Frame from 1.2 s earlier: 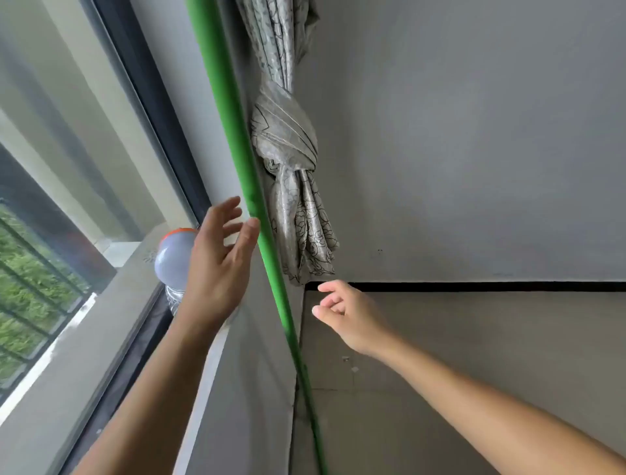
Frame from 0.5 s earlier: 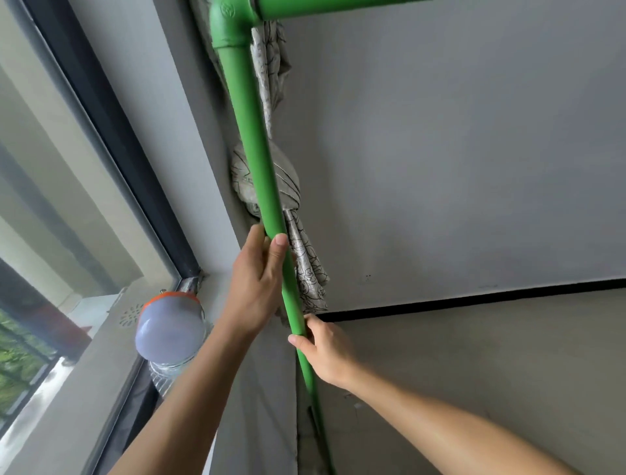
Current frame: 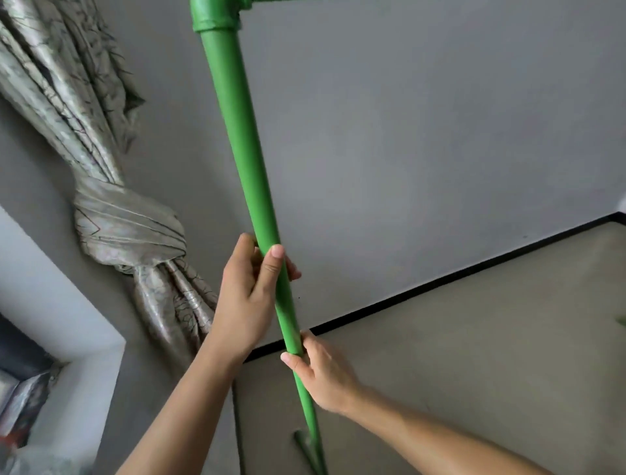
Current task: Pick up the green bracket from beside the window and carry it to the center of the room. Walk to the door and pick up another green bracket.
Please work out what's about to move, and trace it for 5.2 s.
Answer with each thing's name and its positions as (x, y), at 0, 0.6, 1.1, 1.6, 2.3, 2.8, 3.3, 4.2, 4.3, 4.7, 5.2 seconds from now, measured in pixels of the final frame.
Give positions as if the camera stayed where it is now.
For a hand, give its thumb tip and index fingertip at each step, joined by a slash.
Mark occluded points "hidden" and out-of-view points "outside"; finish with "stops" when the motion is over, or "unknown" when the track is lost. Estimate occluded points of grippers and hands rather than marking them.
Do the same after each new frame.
green pipe rack: (268, 233) (490, 165) (594, 157) outside outside outside (567, 105) (530, 100) (530, 110) outside outside
left hand: (278, 242)/(277, 258) (494, 199)/(475, 201) (600, 177)/(582, 178) outside outside outside (579, 106)/(574, 106) (529, 114)/(524, 115) (525, 129)/(519, 123) (599, 202)/(604, 200) outside
right hand: (285, 350)/(296, 350) (435, 291)/(443, 297) (519, 259)/(529, 268) (595, 233)/(603, 241) outside (599, 200)/(602, 205) (533, 173)/(536, 178) (516, 172)/(516, 175) (539, 179)/(537, 183) outside outside

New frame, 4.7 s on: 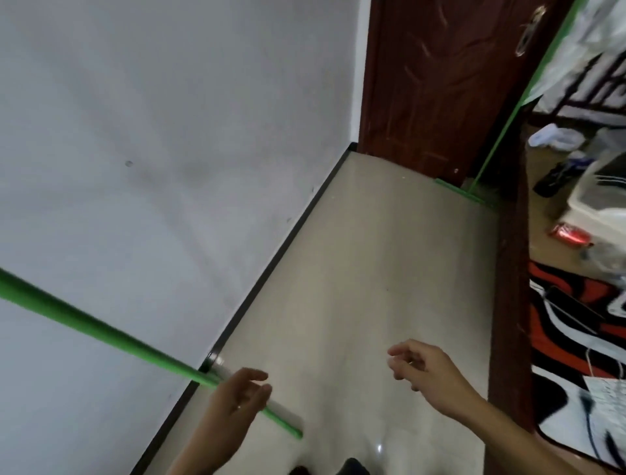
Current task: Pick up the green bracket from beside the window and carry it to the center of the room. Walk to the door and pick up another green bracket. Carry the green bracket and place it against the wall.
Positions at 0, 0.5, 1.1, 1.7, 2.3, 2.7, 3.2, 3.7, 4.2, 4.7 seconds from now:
green pipe rack: (117, 339) (117, 339) (117, 339) (117, 339) (117, 339) (571, 10) (535, 3) outside outside outside
left hand: (268, 395)/(274, 385) (373, 238)/(373, 240) (459, 135)/(456, 139) (469, 99)/(471, 99) (473, 61)/(477, 59) (479, 65)/(483, 63) (475, 51)/(477, 50) (434, 43)/(434, 43) (409, 34)/(410, 32) outside
right hand: (389, 361)/(386, 356) (485, 275)/(484, 271) (542, 173)/(543, 170) (551, 113)/(548, 114) (561, 45)/(561, 46) (553, 27)/(558, 31) (521, 24)/(524, 30) (461, 20)/(464, 25) (411, 19)/(412, 22) (391, 19)/(391, 23)

